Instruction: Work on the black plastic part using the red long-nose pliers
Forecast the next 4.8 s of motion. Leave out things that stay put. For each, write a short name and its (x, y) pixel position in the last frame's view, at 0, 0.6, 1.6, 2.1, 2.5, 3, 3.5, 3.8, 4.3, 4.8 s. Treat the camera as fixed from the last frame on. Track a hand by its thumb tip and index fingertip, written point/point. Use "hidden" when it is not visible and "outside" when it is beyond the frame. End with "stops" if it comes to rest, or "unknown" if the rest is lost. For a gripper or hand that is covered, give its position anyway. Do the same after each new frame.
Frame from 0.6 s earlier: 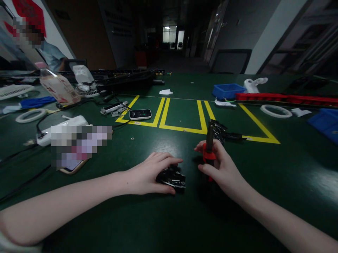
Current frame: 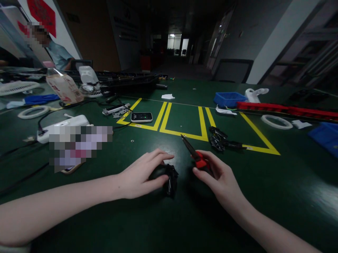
red long-nose pliers: (200, 161) (198, 159) (199, 162) (194, 168) (193, 167) (194, 172) stops
black plastic part: (170, 180) (166, 173) (158, 164) (159, 168) (158, 166) (158, 172) stops
left hand: (167, 177)/(176, 158) (166, 185)/(174, 150) (166, 171)/(164, 166) (167, 178)/(163, 167) (167, 174)/(164, 164) (167, 183)/(156, 173) (167, 181)/(162, 164) (169, 179)/(162, 166) (167, 183)/(171, 166) (164, 183)/(174, 165)
right hand: (192, 167)/(192, 152) (191, 163)/(191, 152) (193, 169)/(196, 154) (190, 175)/(190, 158) (190, 174)/(190, 160) (194, 173)/(191, 163) (193, 173)/(191, 165) stops

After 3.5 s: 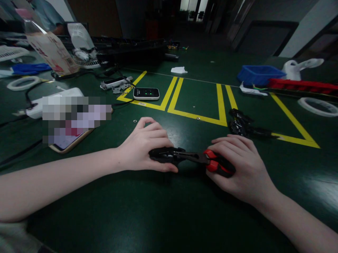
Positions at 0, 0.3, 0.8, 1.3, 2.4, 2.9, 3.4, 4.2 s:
left hand: (177, 171)/(170, 151) (179, 170)/(171, 153) (177, 175)/(182, 154) (173, 174)/(185, 153) (172, 178)/(186, 161) (171, 176)/(185, 159) (171, 177)/(184, 157) (172, 176)/(182, 156)

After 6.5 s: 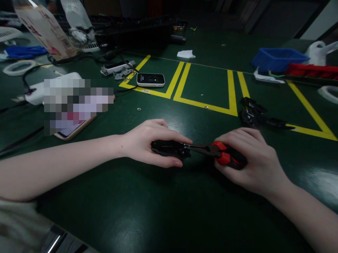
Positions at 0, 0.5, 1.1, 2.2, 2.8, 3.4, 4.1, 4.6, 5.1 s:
red long-nose pliers: (222, 153) (221, 153) (224, 155) (239, 140) (234, 135) (250, 140) (237, 153) (251, 149) (259, 175)
black plastic part: (171, 149) (172, 150) (172, 149) (174, 150) (179, 163) (184, 155) (204, 153) (207, 167) (195, 159)
left hand: (181, 165)/(193, 146) (182, 168)/(194, 148) (181, 174)/(183, 151) (183, 168)/(187, 150) (180, 184)/(191, 157) (184, 173)/(204, 148) (208, 150)/(224, 132) (244, 143)/(241, 141) (237, 168)/(252, 161)
right hand: (214, 157)/(214, 148) (214, 157)/(214, 149) (217, 158)/(217, 151) (231, 148)/(229, 130) (228, 143)/(237, 120) (241, 149)/(247, 122) (228, 156)/(234, 135) (237, 144)/(244, 122) (245, 205)/(240, 145)

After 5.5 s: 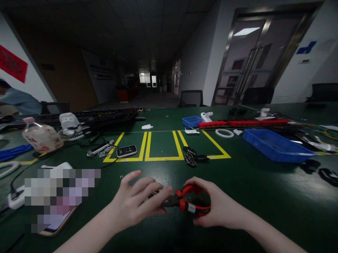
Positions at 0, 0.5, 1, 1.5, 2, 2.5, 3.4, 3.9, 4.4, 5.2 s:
red long-nose pliers: (184, 200) (187, 195) (188, 193) (190, 199) (188, 203) (189, 205) (191, 205) (187, 202) (188, 204) (187, 205)
left hand: (162, 209)/(167, 186) (162, 204)/(160, 175) (159, 205)/(158, 179) (156, 206)/(159, 178) (160, 212)/(163, 182) (161, 216)/(163, 184) (162, 216)/(161, 180) (162, 217)/(161, 183) (160, 217)/(160, 177) (161, 222)/(163, 184)
right hand: (196, 220)/(184, 187) (192, 213)/(189, 182) (194, 208)/(191, 179) (197, 210)/(192, 181) (196, 214)/(190, 186) (196, 216)/(191, 189) (197, 216)/(193, 189) (192, 209)/(191, 188) (195, 216)/(190, 188) (195, 220)/(190, 187)

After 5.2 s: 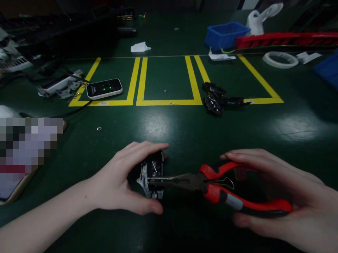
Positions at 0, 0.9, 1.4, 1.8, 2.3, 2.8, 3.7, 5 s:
red long-nose pliers: (212, 183) (207, 180) (208, 182) (209, 184) (211, 180) (211, 181) (214, 181) (223, 174)
black plastic part: (153, 174) (152, 169) (152, 175) (151, 178) (152, 174) (148, 179) (146, 165) (147, 165)
left hand: (164, 213)/(169, 145) (162, 190)/(169, 141) (163, 201)/(170, 147) (162, 220)/(170, 153) (164, 210)/(169, 144) (161, 219)/(170, 158) (163, 193)/(159, 134) (164, 188)/(162, 159)
right hand: (226, 208)/(225, 156) (221, 203)/(221, 156) (223, 205)/(222, 156) (224, 208)/(225, 158) (223, 203)/(222, 157) (222, 203)/(223, 156) (227, 202)/(231, 156) (237, 196)/(243, 153)

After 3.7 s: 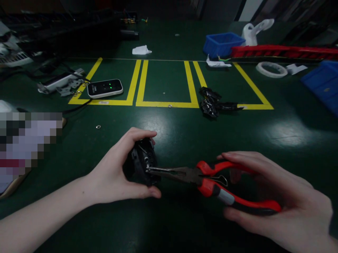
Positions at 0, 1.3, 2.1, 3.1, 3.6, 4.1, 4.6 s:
red long-nose pliers: (207, 179) (216, 173) (212, 171) (215, 173) (214, 173) (212, 171) (213, 174)
left hand: (160, 189)/(157, 134) (160, 184)/(159, 157) (159, 186)/(157, 164) (160, 189)/(160, 166) (161, 187)/(160, 165) (161, 185)/(159, 163) (160, 187)/(164, 157)
right hand: (219, 198)/(223, 156) (228, 193)/(234, 153) (222, 192)/(224, 152) (227, 185)/(231, 154) (225, 191)/(229, 152) (219, 189)/(223, 152) (224, 196)/(229, 154)

